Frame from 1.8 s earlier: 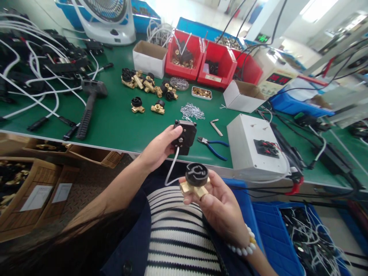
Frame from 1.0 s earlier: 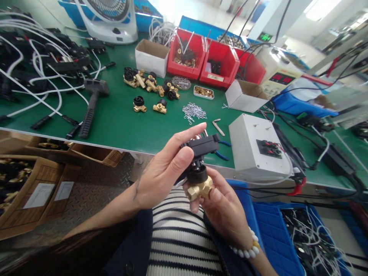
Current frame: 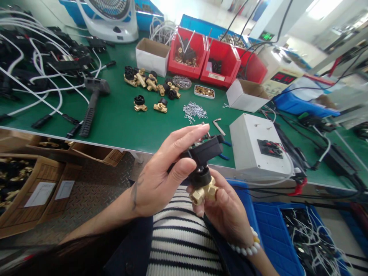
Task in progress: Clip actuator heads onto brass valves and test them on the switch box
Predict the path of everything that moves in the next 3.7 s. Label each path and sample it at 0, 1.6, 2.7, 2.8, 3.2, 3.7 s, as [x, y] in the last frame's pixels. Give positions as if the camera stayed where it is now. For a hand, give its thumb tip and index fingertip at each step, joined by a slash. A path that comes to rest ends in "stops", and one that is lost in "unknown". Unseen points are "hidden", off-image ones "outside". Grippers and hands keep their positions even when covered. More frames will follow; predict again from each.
black actuator head with white cable: [204, 151] [207, 150] [187, 142] [186, 143] [187, 141] [202, 153]
brass valve with black collar: [203, 189] [213, 177] [193, 156] [192, 156] [193, 158] [211, 179]
small silver retaining clip: hidden hidden hidden hidden [201, 130] [207, 159]
left hand: [195, 161]/[212, 126] [210, 185]/[205, 145] [191, 161]/[184, 136] [191, 162]/[184, 136] [192, 162]/[183, 134] [208, 185]/[202, 141]
right hand: [220, 187]/[200, 170] [247, 132]/[233, 129] [186, 119]/[189, 116] [188, 120]/[190, 116] [202, 120]/[197, 116] [215, 154]/[214, 153]

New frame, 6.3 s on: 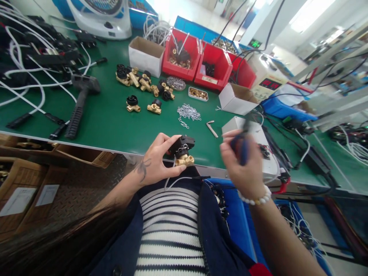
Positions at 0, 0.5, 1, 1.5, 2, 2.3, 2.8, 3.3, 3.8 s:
blue-handled cutting pliers: [244, 142] [225, 140] [304, 127] [204, 154] [222, 141] [206, 152] [247, 132] [219, 142] [210, 147]
right hand: [225, 145]/[224, 134] [217, 149]/[214, 143] [243, 136]/[243, 129] [221, 148]/[219, 144] [221, 147]/[219, 143] [217, 150]/[212, 147] [228, 139]/[224, 135] [221, 148]/[216, 143] [210, 152]/[205, 148]

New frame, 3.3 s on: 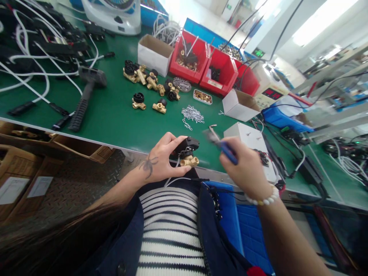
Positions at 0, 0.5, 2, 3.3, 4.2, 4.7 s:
blue-handled cutting pliers: [222, 146] [213, 151] [220, 157] [265, 149] [212, 157] [268, 150]
left hand: [188, 165]/[190, 138] [190, 167]/[191, 141] [191, 167]/[186, 156] [192, 167]/[191, 139] stops
right hand: [224, 152]/[219, 147] [213, 155]/[208, 150] [225, 157]/[222, 152] [234, 151]/[232, 148] [225, 156]/[220, 154] [240, 149]/[239, 145]

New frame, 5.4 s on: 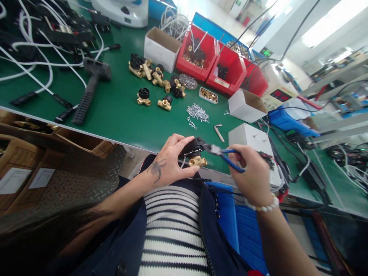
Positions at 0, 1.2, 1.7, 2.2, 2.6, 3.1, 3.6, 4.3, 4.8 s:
blue-handled cutting pliers: [224, 154] [221, 154] [269, 156] [214, 157] [210, 156] [232, 152] [219, 140] [214, 139] [213, 136]
left hand: [197, 166]/[197, 138] [196, 165]/[197, 138] [197, 165]/[197, 139] [197, 165]/[197, 139] [197, 165]/[198, 139] [198, 165]/[198, 139] [195, 163]/[192, 146] [190, 150]/[190, 153] [199, 165]/[193, 155]
right hand: [233, 155]/[229, 151] [233, 154]/[227, 150] [242, 154]/[237, 147] [235, 155]/[229, 152] [233, 155]/[226, 151] [234, 154]/[229, 150] [206, 151]/[206, 136] [196, 150]/[198, 141] [194, 149]/[198, 142]

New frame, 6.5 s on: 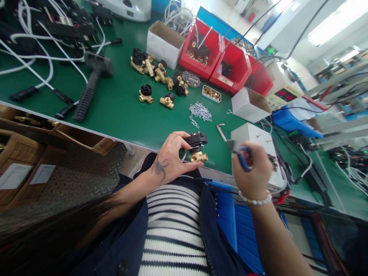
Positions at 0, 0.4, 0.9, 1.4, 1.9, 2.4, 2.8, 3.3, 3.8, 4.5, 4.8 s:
black actuator head with white cable: [196, 141] [197, 140] [196, 140] [214, 153] [227, 159] [213, 160] [218, 172] [224, 179] [224, 182] [227, 189] [228, 192]
brass valve with black collar: [198, 156] [199, 155] [199, 155] [209, 174] [221, 186] [210, 184] hidden hidden hidden hidden hidden
blue-handled cutting pliers: [241, 153] [214, 153] [223, 148] [224, 149] [225, 151] [226, 153] stops
left hand: [200, 163]/[190, 150] [200, 163]/[190, 150] [200, 162]/[190, 146] [218, 185]/[211, 161] [214, 168]/[217, 171] [220, 175]/[209, 149] [225, 197]/[220, 160] [230, 209]/[226, 164] [230, 208]/[224, 163] [229, 216]/[229, 170] [230, 216]/[232, 172]
right hand: [235, 153]/[230, 147] [229, 154]/[221, 150] [217, 150]/[217, 146] [222, 162]/[220, 136] [233, 170]/[234, 152] [258, 141]/[254, 132] [257, 135]/[260, 135] [260, 130]/[260, 138] [256, 134]/[257, 136] [256, 133]/[256, 132] [255, 133]/[255, 132]

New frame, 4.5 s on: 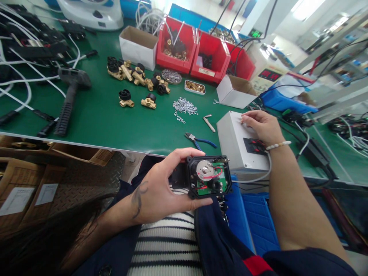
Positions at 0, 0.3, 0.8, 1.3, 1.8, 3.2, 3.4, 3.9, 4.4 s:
black actuator head with white cable: [205, 176] [206, 179] [208, 180] [193, 151] [197, 154] [170, 162] [171, 161] [173, 163] [174, 158]
brass valve with black collar: hidden hidden hidden [196, 180] [195, 183] [160, 196] [161, 195] [163, 198] [171, 191]
left hand: [211, 202]/[204, 158] [212, 202]/[206, 158] [215, 204]/[212, 160] [185, 140]/[198, 151] [190, 149]/[191, 140] [171, 140]/[196, 166] [171, 141]/[201, 168] [170, 142]/[208, 166] [171, 143]/[203, 157]
right hand: [241, 118]/[241, 117] [240, 118]/[241, 118] [241, 118]/[241, 117] [241, 118]/[241, 118] [240, 119]/[240, 118] [240, 120]/[239, 119] [241, 118]/[240, 120] [243, 108]/[243, 122] [246, 106]/[243, 122]

